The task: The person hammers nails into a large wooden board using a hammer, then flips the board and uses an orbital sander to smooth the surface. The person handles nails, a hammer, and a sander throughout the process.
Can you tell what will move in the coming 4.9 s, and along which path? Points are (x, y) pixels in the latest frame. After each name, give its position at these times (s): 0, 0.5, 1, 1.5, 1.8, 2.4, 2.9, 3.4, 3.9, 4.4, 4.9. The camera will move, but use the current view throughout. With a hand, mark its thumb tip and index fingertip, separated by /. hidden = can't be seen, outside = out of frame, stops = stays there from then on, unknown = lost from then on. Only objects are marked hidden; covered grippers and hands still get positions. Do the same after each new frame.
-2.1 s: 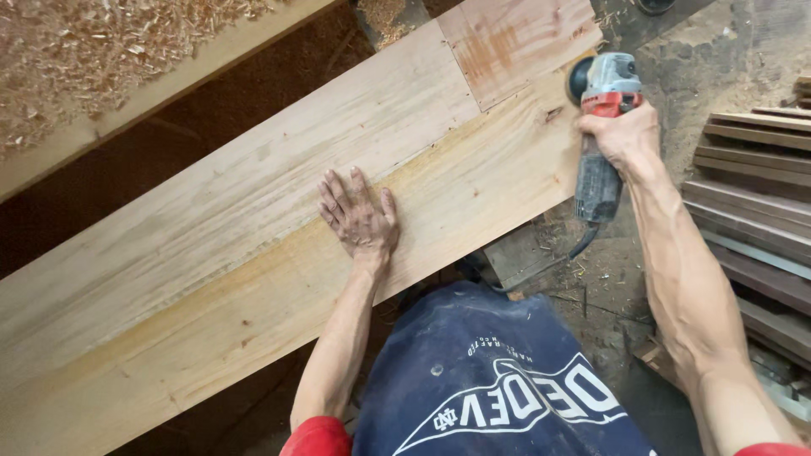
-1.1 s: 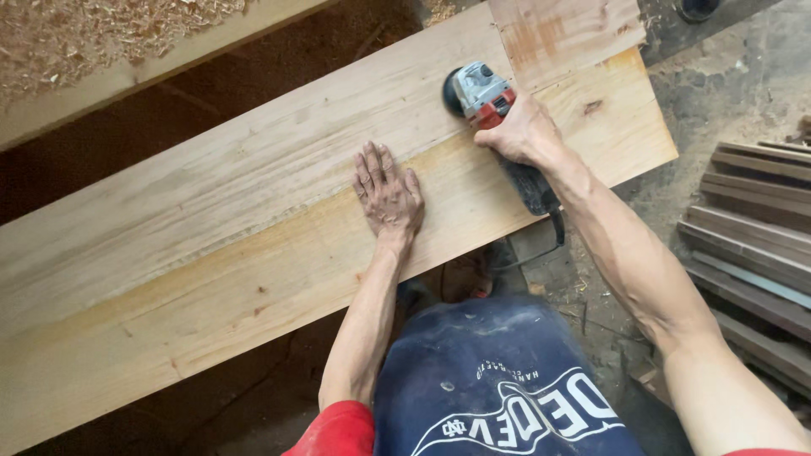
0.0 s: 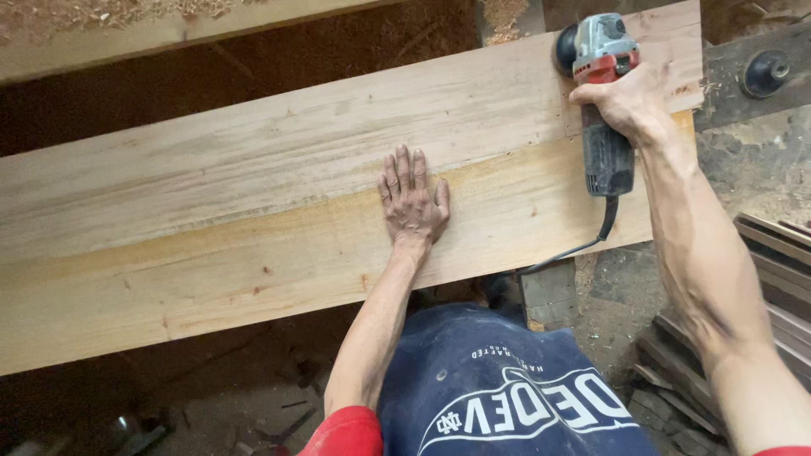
gray and red corded sander: (604, 98) (609, 184) (702, 145) (562, 183) (672, 112) (611, 76) (621, 145) (611, 175) (595, 146) (593, 130) (580, 80)
left hand: (443, 185)/(417, 150) (449, 184)/(420, 145) (460, 181)/(429, 139) (480, 164)/(454, 123) stops
right hand: (572, 99)/(592, 85) (586, 180)/(612, 170) (672, 137)/(697, 122) (546, 183)/(579, 151) (647, 104)/(682, 82) (589, 81)/(605, 57) (599, 146)/(625, 124) (589, 173)/(615, 159) (569, 143)/(590, 128) (566, 131)/(589, 117) (552, 76)/(584, 53)

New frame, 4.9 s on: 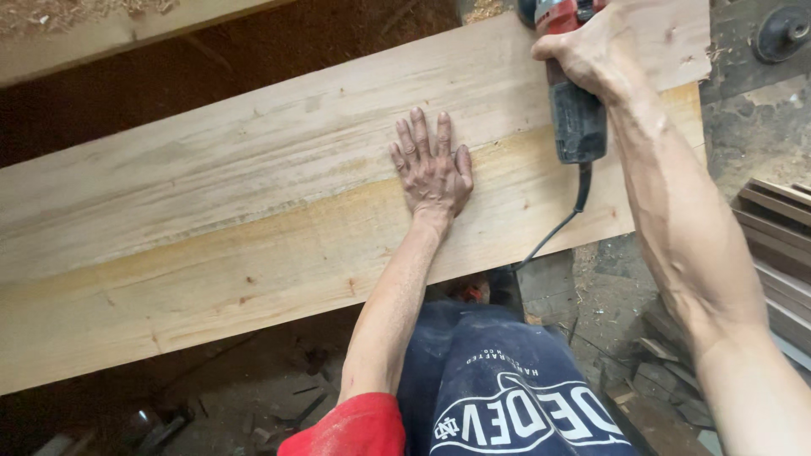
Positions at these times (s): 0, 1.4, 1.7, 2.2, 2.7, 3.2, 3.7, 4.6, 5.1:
gray and red corded sander: (570, 57) (717, 138) (686, 154) (717, 184) (596, 143) (703, 107) (562, 93) (559, 181) (536, 178)
left hand: (463, 150)/(441, 111) (465, 152)/(437, 113) (464, 152)/(438, 112) (465, 150)/(439, 114) (465, 150)/(440, 111) (464, 152)/(439, 113) (463, 152)/(439, 114) (451, 147)/(440, 111) (432, 142)/(423, 115)
right hand: (538, 54)/(573, 25) (687, 127)/(725, 107) (659, 147)/(675, 136) (692, 170)/(733, 157) (569, 144)/(598, 118) (673, 103)/(698, 78) (537, 95)/(559, 60) (535, 188)/(569, 149) (511, 187)/(547, 142)

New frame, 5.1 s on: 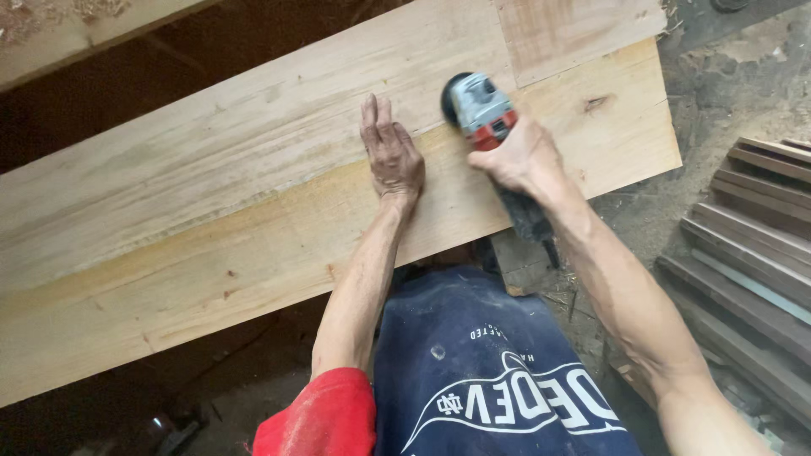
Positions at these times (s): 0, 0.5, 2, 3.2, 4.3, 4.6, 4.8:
gray and red corded sander: (499, 151) (613, 132) (582, 215) (438, 233) (647, 138) (508, 201) (422, 225)
left hand: (396, 125)/(383, 97) (416, 129)/(392, 103) (448, 206)/(437, 170) (288, 245)/(256, 224) (346, 197)/(303, 163) (344, 198)/(304, 165) (336, 201)/(305, 170)
right hand: (474, 161)/(509, 114) (588, 127)/(634, 97) (563, 223)/(607, 185) (411, 243)/(445, 206) (619, 123)/(635, 114) (483, 203)/(520, 174) (398, 230)/(431, 187)

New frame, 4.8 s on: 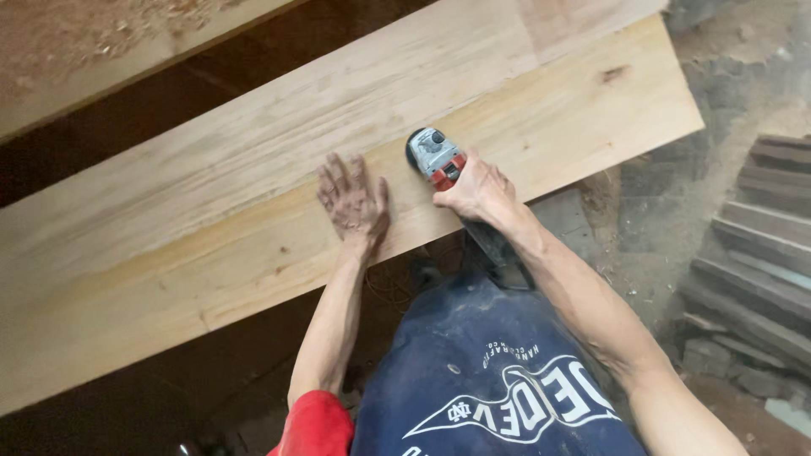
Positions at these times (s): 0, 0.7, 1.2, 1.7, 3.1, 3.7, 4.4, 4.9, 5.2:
gray and red corded sander: (464, 196) (310, 144) (390, 70) (535, 18) (200, 154) (301, 165) (398, 194) (336, 212) (471, 178)
left hand: (382, 183)/(355, 156) (332, 197)/(294, 175) (333, 187)/(291, 160) (330, 178)/(286, 149) (205, 198)/(164, 183) (197, 197)/(165, 180) (209, 196)/(169, 173) (251, 224)/(229, 194) (273, 237)/(247, 200)
right hand: (442, 200)/(469, 163) (287, 157)/(300, 133) (366, 77)/(387, 58) (505, 20)/(527, 6) (176, 167)/(201, 130) (276, 169)/(308, 147) (369, 187)/(398, 177) (313, 219)/(348, 186) (439, 170)/(470, 158)

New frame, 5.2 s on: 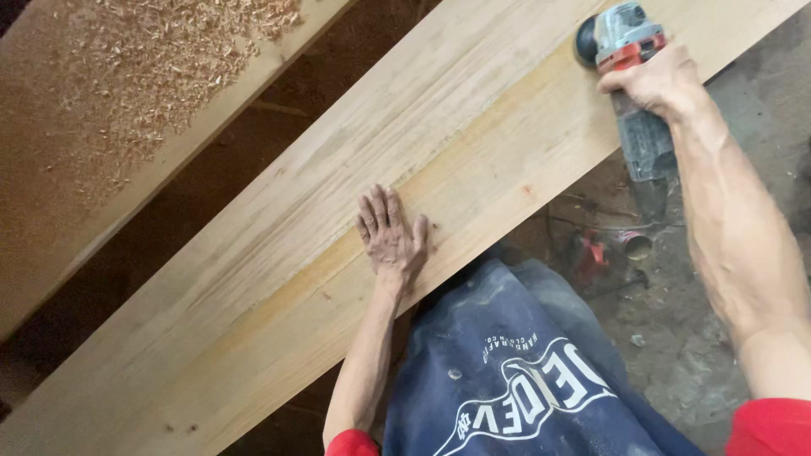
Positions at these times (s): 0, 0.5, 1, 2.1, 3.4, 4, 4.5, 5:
gray and red corded sander: (635, 85) (571, 215) (760, 40) outside outside outside outside (693, 49)
left hand: (421, 220)/(387, 190) (439, 217)/(408, 189) (496, 206)/(460, 174) (623, 77)/(588, 28) (620, 76)/(583, 30) (620, 75)/(584, 30) (623, 74)/(586, 27) (596, 72)/(560, 37)
right hand: (595, 87)/(621, 66) (552, 232)/(571, 186) (730, 43)/(748, 17) outside outside outside outside (662, 56)/(677, 28)

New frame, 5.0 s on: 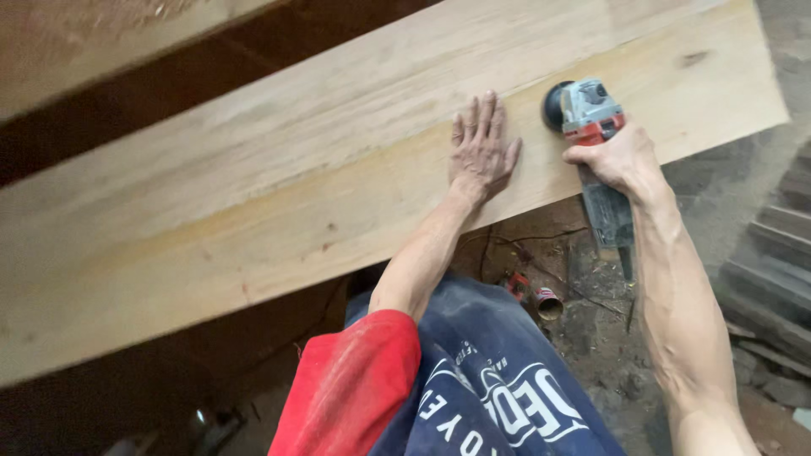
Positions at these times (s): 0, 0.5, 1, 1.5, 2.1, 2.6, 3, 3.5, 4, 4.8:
gray and red corded sander: (597, 156) (470, 239) (268, 301) (315, 311) (270, 318) (293, 281) (145, 332) (46, 391) (140, 373) (164, 279)
left hand: (520, 143)/(500, 97) (355, 222)/(327, 193) (197, 273)/(167, 257) (169, 285)/(125, 273) (191, 284)/(149, 271) (208, 300)/(169, 283) (104, 322)/(70, 317) (20, 348)/(6, 333) (80, 337)/(48, 316) (62, 300)/(12, 279)
right hand: (569, 152)/(594, 131) (442, 245)/(468, 221) (246, 314)/(270, 279) (290, 317)/(326, 278) (251, 336)/(283, 294) (275, 290)/(284, 251) (133, 351)/(144, 308) (31, 404)/(55, 362) (115, 371)/(157, 343) (135, 279)/(172, 249)

